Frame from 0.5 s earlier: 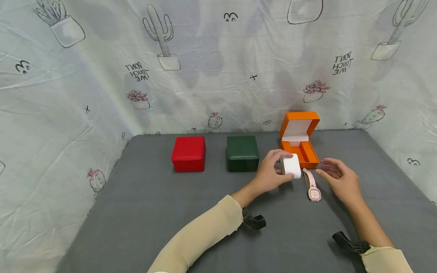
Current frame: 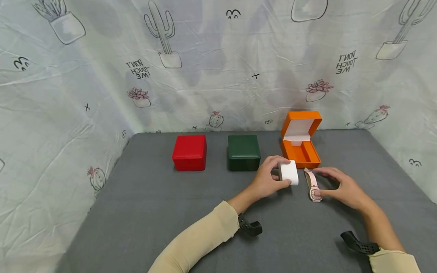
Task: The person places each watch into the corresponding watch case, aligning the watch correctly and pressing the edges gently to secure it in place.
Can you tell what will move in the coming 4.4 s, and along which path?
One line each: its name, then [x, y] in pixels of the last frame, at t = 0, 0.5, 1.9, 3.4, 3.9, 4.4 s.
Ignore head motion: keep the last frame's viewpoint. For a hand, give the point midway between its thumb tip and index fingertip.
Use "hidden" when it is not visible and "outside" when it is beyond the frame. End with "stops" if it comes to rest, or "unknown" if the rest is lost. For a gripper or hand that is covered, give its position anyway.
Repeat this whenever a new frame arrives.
right hand: [314, 182] [310, 185] [307, 189] [306, 188] [303, 191] [302, 191]

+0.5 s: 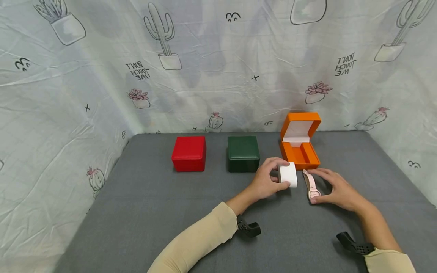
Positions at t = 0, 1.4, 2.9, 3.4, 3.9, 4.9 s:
pink watch: [312, 188] [312, 194] [307, 194] [306, 195] [307, 195] [303, 180]
right hand: [309, 186] [306, 190] [305, 189] [302, 192] [301, 192] [302, 178]

